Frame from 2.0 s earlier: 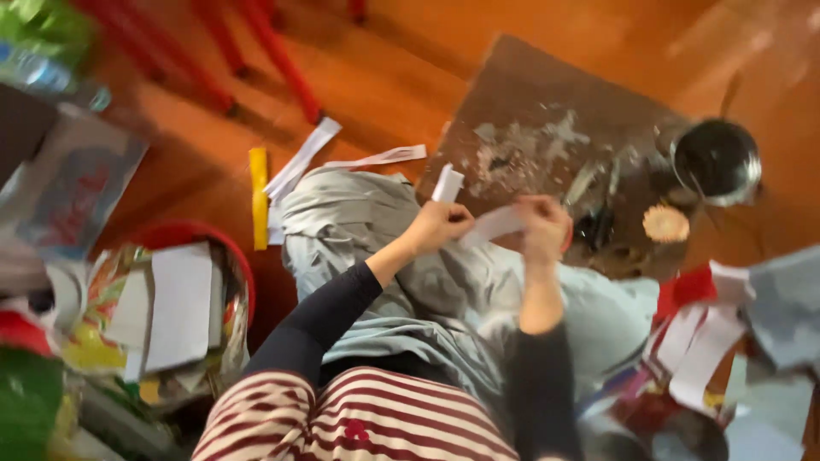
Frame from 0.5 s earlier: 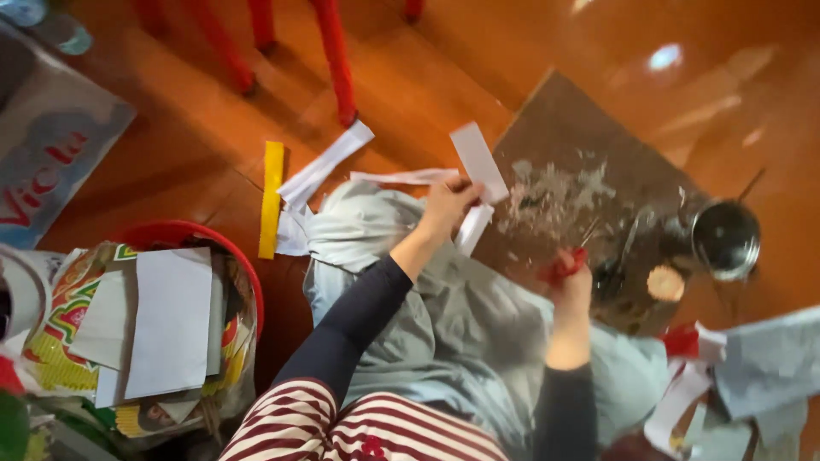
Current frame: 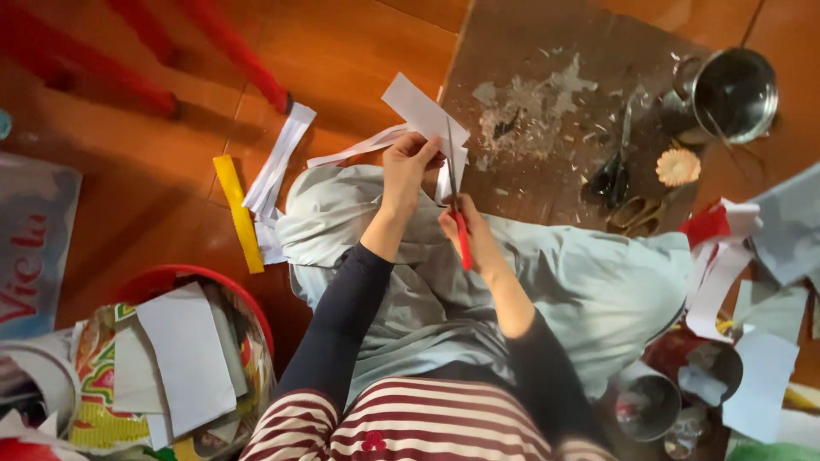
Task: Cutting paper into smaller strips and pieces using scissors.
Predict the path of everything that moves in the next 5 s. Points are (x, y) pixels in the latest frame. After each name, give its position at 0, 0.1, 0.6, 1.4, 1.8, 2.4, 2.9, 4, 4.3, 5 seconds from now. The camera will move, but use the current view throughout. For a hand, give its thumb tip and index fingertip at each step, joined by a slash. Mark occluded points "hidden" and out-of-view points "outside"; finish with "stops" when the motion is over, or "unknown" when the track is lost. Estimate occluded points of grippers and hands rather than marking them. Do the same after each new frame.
white rectangular paper piece: (425, 113) (429, 117) (439, 124) (442, 130) (443, 132) (443, 158) (440, 153) (442, 124) (449, 127) (457, 130)
left hand: (434, 138)/(437, 140) (437, 142)/(440, 146) (445, 149)/(448, 149) (448, 152)/(450, 155) (449, 154)/(451, 152) (454, 164)/(453, 163) (453, 158)/(452, 155) (453, 155)/(450, 143) (456, 158)/(451, 145) (458, 160)/(449, 145)

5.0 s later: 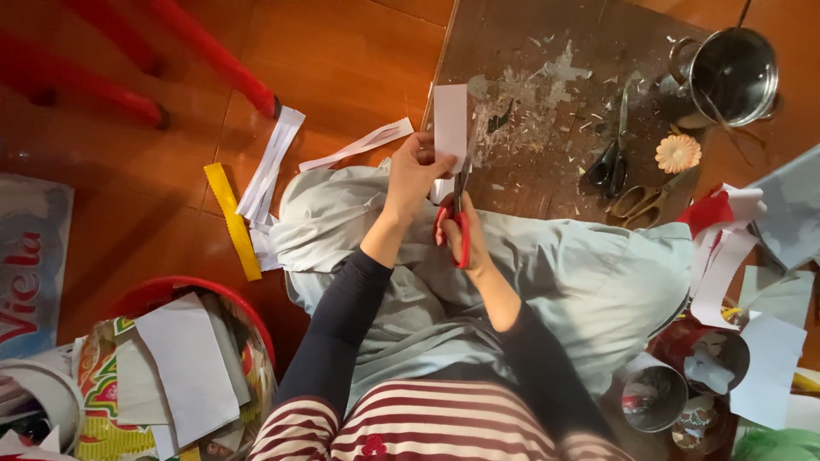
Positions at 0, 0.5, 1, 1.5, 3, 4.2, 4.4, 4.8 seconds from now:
white rectangular paper piece: (450, 125) (454, 137) (447, 141) (442, 145) (444, 144) (448, 144) stops
left hand: (452, 156)/(443, 141) (447, 167)/(445, 156) (441, 172)/(436, 159) (437, 154)/(436, 161) (434, 152)/(436, 159) (444, 156)/(441, 163) stops

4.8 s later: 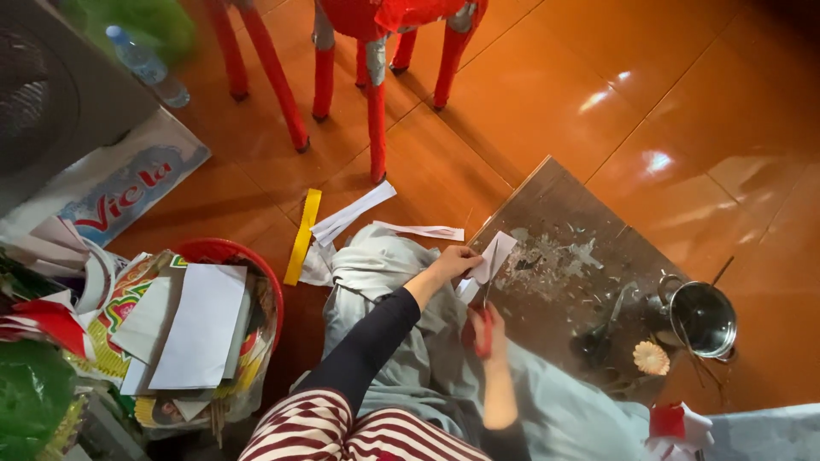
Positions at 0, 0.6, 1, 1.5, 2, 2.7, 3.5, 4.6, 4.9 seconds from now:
white rectangular paper piece: (492, 257) (493, 256) (490, 256) (478, 245) (475, 250) (491, 250) (496, 250) (499, 252) (502, 256)
right hand: (470, 309)/(472, 303) (471, 308)/(472, 304) (470, 307)/(471, 302) (486, 296)/(483, 302) stops

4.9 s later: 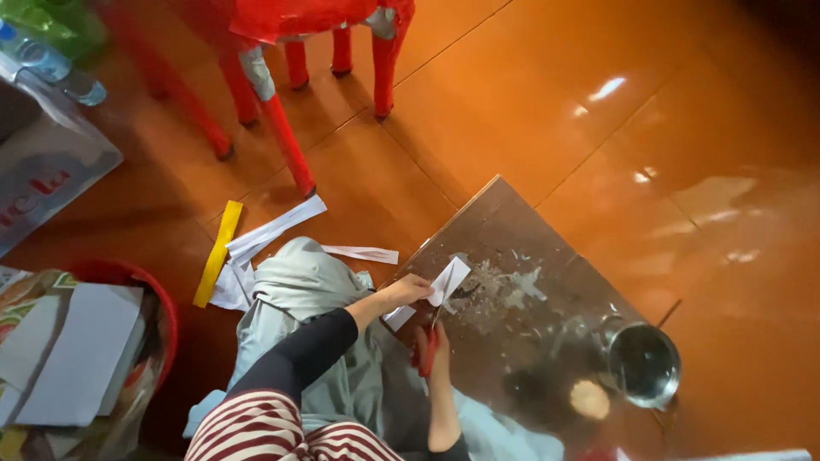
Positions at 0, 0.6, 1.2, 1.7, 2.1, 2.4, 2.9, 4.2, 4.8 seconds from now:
red-handled scissors: (433, 325) (421, 335) (418, 336) (425, 332) (423, 332) stops
white rectangular paper piece: (448, 280) (435, 279) (436, 283) (442, 292) (439, 293) (439, 295) (431, 303) (426, 306) (422, 304)
right hand: (419, 326)/(423, 321) (407, 333)/(410, 325) (402, 337)/(404, 333) (405, 336)/(412, 326) (405, 338)/(411, 327) (406, 341)/(411, 330) (403, 336)/(405, 325) (400, 339)/(404, 334) (405, 343)/(405, 335)

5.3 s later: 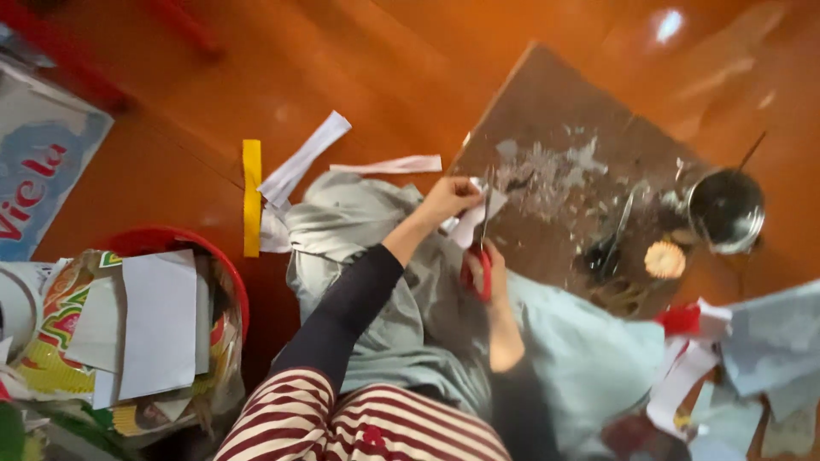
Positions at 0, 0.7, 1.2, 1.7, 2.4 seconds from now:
white rectangular paper piece: (475, 215) (493, 229) (468, 226) (457, 223) (454, 225)
left hand: (483, 197)/(480, 202) (498, 208)/(491, 212) (483, 203)/(482, 206) (482, 214)/(477, 215) (483, 213)/(476, 217)
right hand: (467, 252)/(469, 250) (471, 246)/(472, 230) (470, 252)/(474, 242) (484, 263)/(487, 255) (477, 263)/(478, 256)

